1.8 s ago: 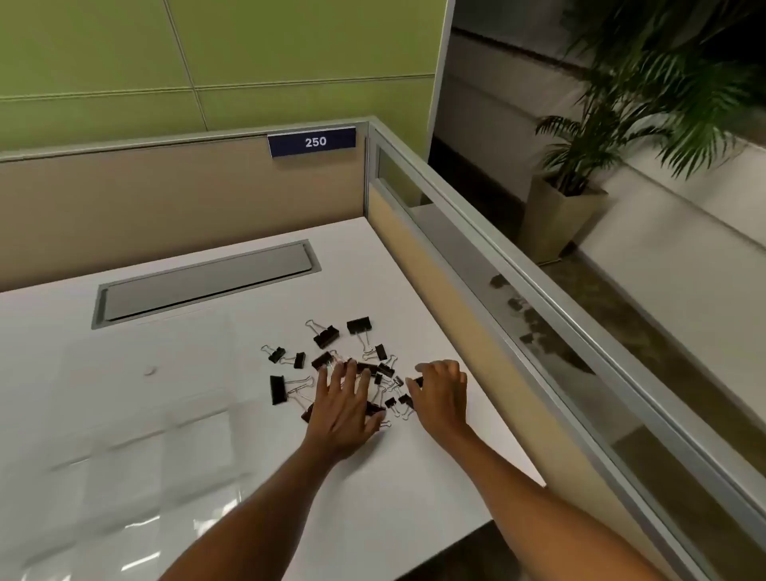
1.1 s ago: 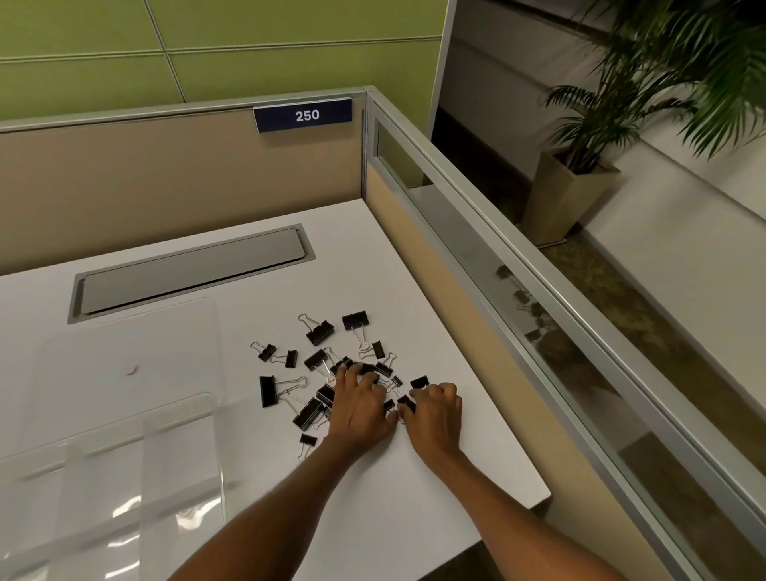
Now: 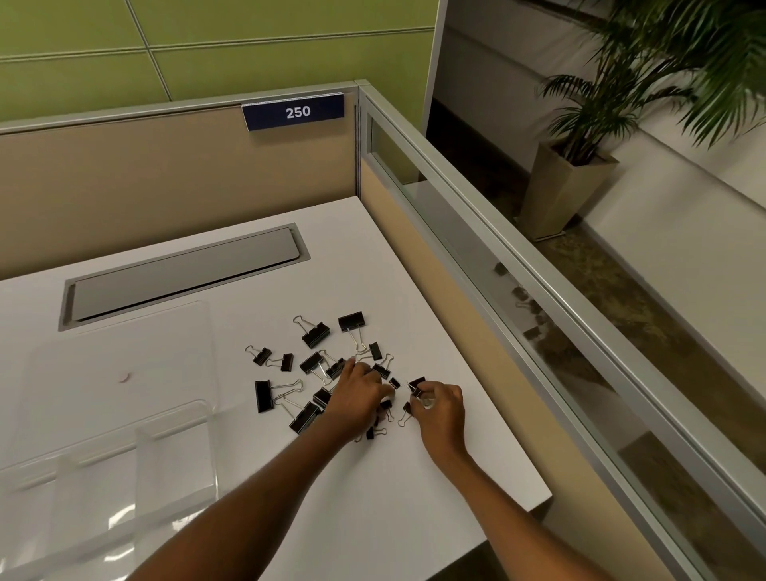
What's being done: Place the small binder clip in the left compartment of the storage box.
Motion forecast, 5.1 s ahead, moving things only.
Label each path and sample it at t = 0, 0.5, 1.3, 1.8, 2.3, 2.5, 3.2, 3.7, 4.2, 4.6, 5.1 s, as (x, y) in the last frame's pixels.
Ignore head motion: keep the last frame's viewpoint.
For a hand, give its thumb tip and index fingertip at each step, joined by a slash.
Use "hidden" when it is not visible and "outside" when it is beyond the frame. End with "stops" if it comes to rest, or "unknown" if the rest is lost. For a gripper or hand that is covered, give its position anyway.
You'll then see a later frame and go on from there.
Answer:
small black binder clip: (420, 394) (428, 394) (424, 404) (368, 384) (215, 406) (139, 437) (35, 492) (46, 511) (57, 529) stops
small black binder clip: (371, 434) (371, 434) (346, 400) (330, 378) (160, 417) (82, 456) (28, 497) (32, 508) (37, 520) stops
left hand: (371, 410)/(387, 397) (384, 405)/(380, 393) (392, 408)/(392, 402) (334, 378)/(329, 380) (152, 417)/(154, 424) (68, 459)/(67, 470) outside (36, 477)/(38, 472) (228, 400)/(221, 396) (325, 382)/(324, 376) (366, 393)/(364, 378)
right hand: (412, 403)/(417, 388) (424, 401)/(427, 386) (415, 409)/(420, 402) (365, 386)/(368, 384) (210, 415)/(211, 416) (135, 449)/(132, 450) (24, 500)/(27, 495) (66, 470)/(72, 455) (247, 405)/(250, 395) (367, 384)/(366, 378) (401, 385)/(404, 371)

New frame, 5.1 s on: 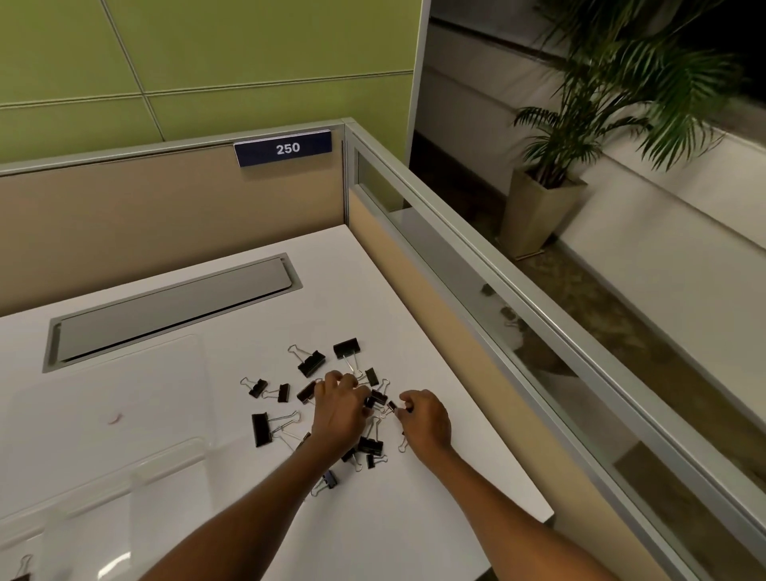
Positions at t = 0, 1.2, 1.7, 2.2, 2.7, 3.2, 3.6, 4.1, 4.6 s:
small black binder clip: hidden hidden hidden (331, 400) (217, 431) (49, 523) outside outside outside
small black binder clip: (393, 405) (390, 412) (387, 411) (365, 402) (252, 425) (103, 507) (43, 551) (32, 560) (21, 569)
left hand: (365, 420)/(362, 404) (367, 420)/(368, 407) (368, 413)/(370, 407) (329, 405)/(324, 410) (210, 431)/(206, 435) (30, 529)/(27, 538) outside outside/(3, 549) (174, 473)/(167, 462)
right hand: (400, 410)/(402, 396) (392, 413)/(390, 404) (392, 419)/(393, 410) (361, 406)/(367, 404) (241, 435)/(250, 438) (84, 523)/(84, 523) (12, 565)/(27, 543) (15, 550)/(32, 518) (184, 473)/(195, 451)

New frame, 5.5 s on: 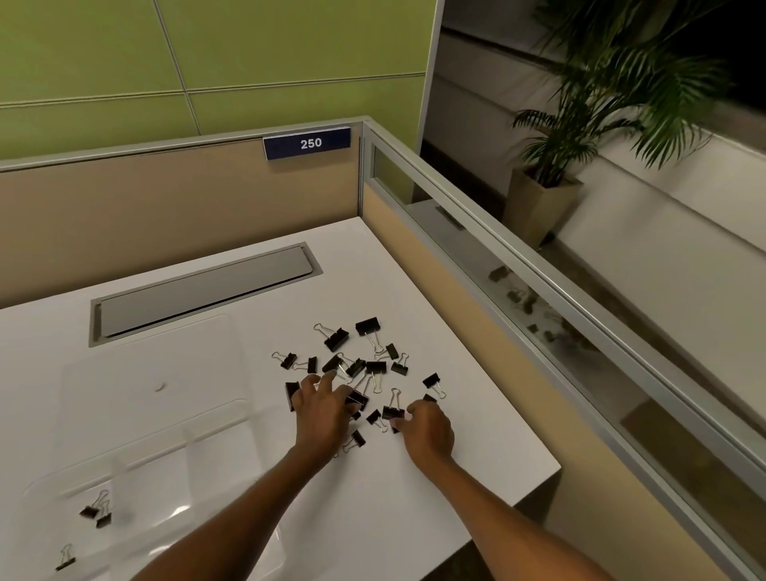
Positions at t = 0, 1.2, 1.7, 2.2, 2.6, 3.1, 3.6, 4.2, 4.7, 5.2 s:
small black binder clip: (395, 429) (399, 428) (297, 412) (162, 455) (89, 491) (86, 509) (83, 527) stops
left hand: (351, 412)/(346, 403) (351, 406)/(338, 385) (277, 411)/(250, 391) (116, 471)/(103, 462) (21, 518)/(28, 501) (77, 499)/(82, 476) (242, 440)/(239, 417) (329, 456)/(338, 430) (330, 464)/(330, 449) (327, 467)/(324, 453)
right hand: (395, 419)/(408, 413) (398, 424)/(406, 427) (292, 415)/(298, 414) (145, 464)/(149, 465) (54, 504)/(68, 498) (102, 478)/(109, 468) (264, 425)/(264, 422) (360, 436)/(361, 417) (365, 448)/(358, 428) (359, 444)/(361, 430)

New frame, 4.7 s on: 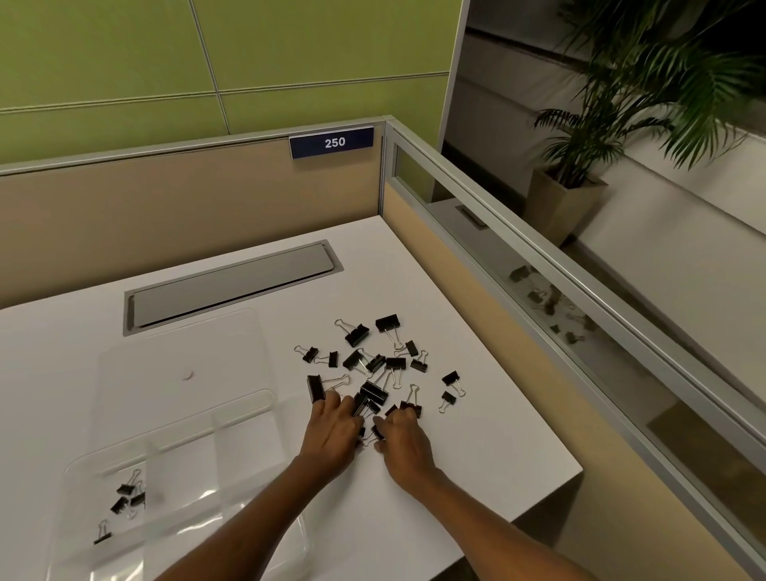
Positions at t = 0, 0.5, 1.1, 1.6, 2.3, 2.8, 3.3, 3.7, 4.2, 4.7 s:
medium black binder clip: hidden hidden (344, 415) (259, 427) (109, 542) (107, 555) (105, 567) stops
medium black binder clip: (378, 432) (380, 432) (377, 416) (289, 420) (146, 517) (132, 569) stops
left hand: (350, 456)/(350, 441) (347, 459)/(345, 444) (357, 420)/(353, 416) (267, 424)/(266, 424) (105, 541)/(104, 541) (101, 556)/(104, 540) (232, 468)/(232, 453) (333, 424)/(334, 408) (370, 426)/(363, 415) (376, 426)/(364, 416)
right hand: (384, 442)/(378, 422) (378, 438)/(380, 424) (369, 427)/(374, 413) (280, 433)/(286, 413) (114, 545)/(120, 530) (108, 564)/(108, 539) (256, 458)/(253, 441) (362, 427)/(360, 417) (392, 429)/(401, 410) (391, 425)/(401, 410)

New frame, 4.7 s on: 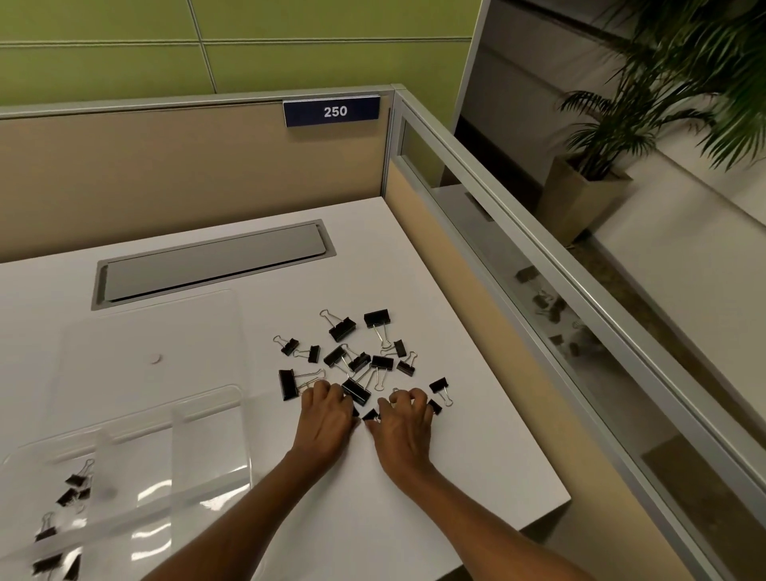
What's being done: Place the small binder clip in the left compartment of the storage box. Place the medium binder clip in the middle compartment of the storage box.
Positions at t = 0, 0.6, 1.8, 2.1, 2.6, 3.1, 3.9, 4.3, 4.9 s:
medium black binder clip: hidden hidden (159, 455) (68, 517) hidden hidden hidden hidden hidden
medium black binder clip: (371, 416) (366, 417) (191, 435) (100, 502) hidden hidden hidden hidden hidden
left hand: (353, 432)/(340, 421) (344, 425)/(340, 416) (158, 448)/(155, 458) (70, 520)/(57, 525) outside (158, 502)/(149, 477) (355, 412)/(343, 385) (372, 403)/(356, 381) (351, 403)/(337, 386)
right hand: (368, 433)/(380, 417) (363, 430)/(371, 418) (188, 441)/(188, 435) (98, 501)/(98, 497) (32, 575)/(45, 552) (165, 483)/(166, 457) (420, 405)/(428, 394) (424, 406)/(438, 401) (417, 408)/(420, 402)

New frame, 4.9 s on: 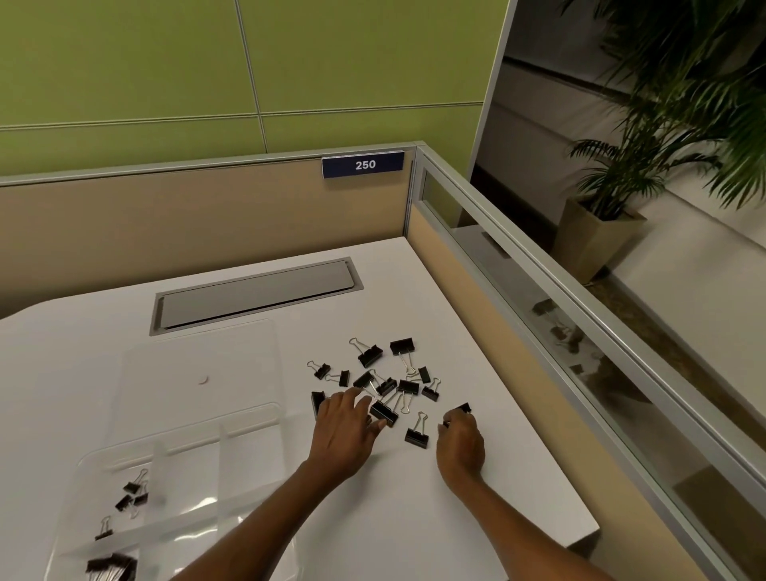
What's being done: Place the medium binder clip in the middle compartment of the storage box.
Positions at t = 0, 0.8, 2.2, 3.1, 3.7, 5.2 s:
medium black binder clip: (446, 423) (245, 443) hidden hidden hidden hidden
left hand: (381, 420)/(368, 406) (208, 450)/(199, 438) (215, 456)/(215, 442) (359, 389)/(354, 380) (439, 398)/(419, 394) (423, 402)/(426, 398)
right hand: (442, 430)/(445, 425) (236, 452)/(235, 442) (228, 479)/(233, 463) (434, 399)/(439, 390) (457, 410)/(474, 397) (447, 419)/(464, 402)

